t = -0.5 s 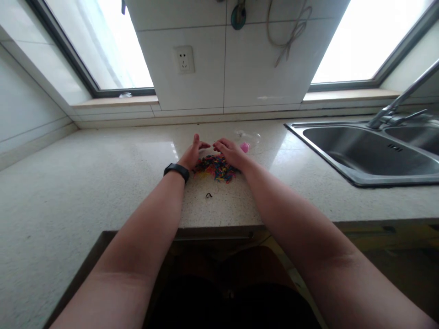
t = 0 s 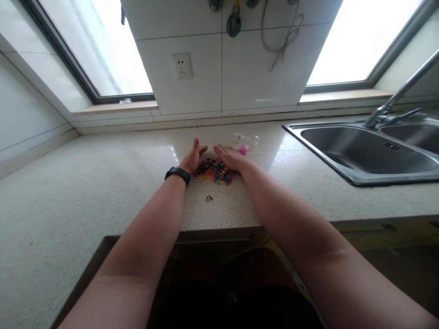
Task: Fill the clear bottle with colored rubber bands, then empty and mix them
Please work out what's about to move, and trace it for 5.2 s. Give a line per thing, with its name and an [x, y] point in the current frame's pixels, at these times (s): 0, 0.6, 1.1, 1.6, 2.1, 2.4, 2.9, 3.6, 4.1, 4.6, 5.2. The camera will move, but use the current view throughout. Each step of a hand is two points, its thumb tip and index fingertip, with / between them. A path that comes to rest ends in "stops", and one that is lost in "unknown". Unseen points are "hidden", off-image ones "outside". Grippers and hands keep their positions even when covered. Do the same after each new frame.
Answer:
pile of colored rubber bands: [215, 171] [217, 169] [217, 170] [218, 170] [219, 170] [213, 167] [207, 170] [204, 171] [212, 173] [213, 171] [217, 170]
left hand: [195, 140]/[209, 147] [203, 143]/[219, 156] [203, 142]/[219, 158] [208, 146]/[222, 155] [206, 144]/[223, 153] [197, 140]/[218, 151] [193, 138]/[215, 148] [185, 136]/[213, 144] [187, 136]/[214, 147] [199, 186]/[202, 159] [212, 195]/[214, 155]
right hand: [214, 149]/[213, 148] [215, 147]/[211, 157] [217, 145]/[217, 150] [220, 141]/[221, 138] [217, 145]/[219, 136] [213, 186]/[204, 146] [208, 192]/[198, 153] [202, 189]/[200, 153] [209, 172]/[208, 148] [231, 191]/[220, 153] [226, 179]/[220, 168]

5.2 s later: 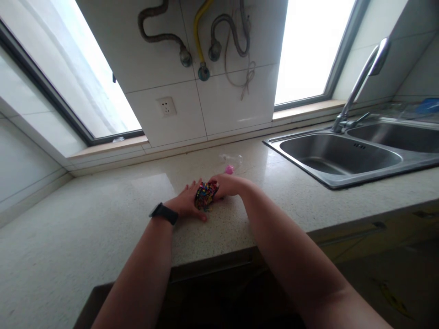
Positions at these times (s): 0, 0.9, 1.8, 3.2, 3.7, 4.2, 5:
pile of colored rubber bands: [206, 194] [209, 194] [214, 191] [176, 184] [179, 184] [181, 188] [182, 192]
left hand: [204, 220]/[202, 179] [212, 214]/[212, 176] [219, 194]/[218, 191] [172, 168]/[176, 176] [176, 170]/[178, 172] [182, 176]/[181, 169] [176, 166]/[182, 182]
right hand: [215, 202]/[208, 192] [214, 166]/[209, 169] [217, 158]/[213, 170] [216, 161]/[214, 174] [215, 162]/[213, 175] stops

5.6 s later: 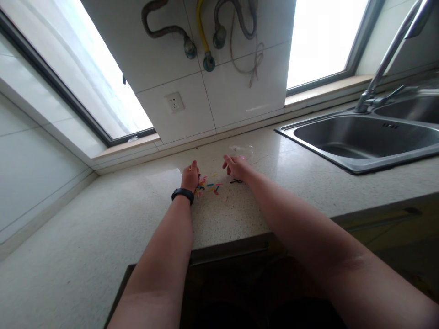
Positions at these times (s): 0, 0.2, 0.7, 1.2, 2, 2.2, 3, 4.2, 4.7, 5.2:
pile of colored rubber bands: [199, 184] [198, 184] [192, 177] [188, 173] [186, 172] [187, 173] [197, 179] [200, 181] [204, 182] [204, 182]
left hand: [195, 161]/[198, 174] [195, 162]/[198, 172] [187, 161]/[191, 165] [179, 161]/[184, 163] [172, 162]/[182, 160] [172, 162]/[182, 160] [172, 162]/[182, 159] [176, 162]/[190, 163] [198, 163]/[198, 156] [200, 170]/[200, 158]
right hand: [224, 156]/[224, 170] [224, 157]/[224, 170] [223, 157]/[223, 170] [223, 159]/[223, 171] [221, 160]/[223, 172] [221, 160]/[223, 172] [221, 160]/[222, 172] [221, 161]/[222, 172] [220, 160]/[222, 171] [234, 180]/[236, 180]

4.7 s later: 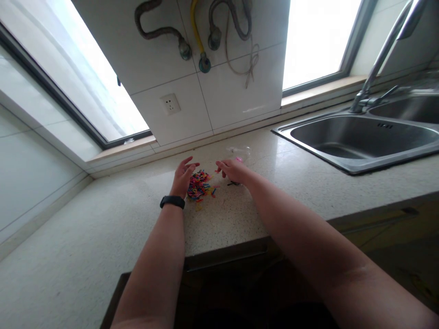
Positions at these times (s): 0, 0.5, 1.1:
right hand: [217, 163]/[218, 173] [231, 182]/[233, 182] [212, 173]/[208, 173]

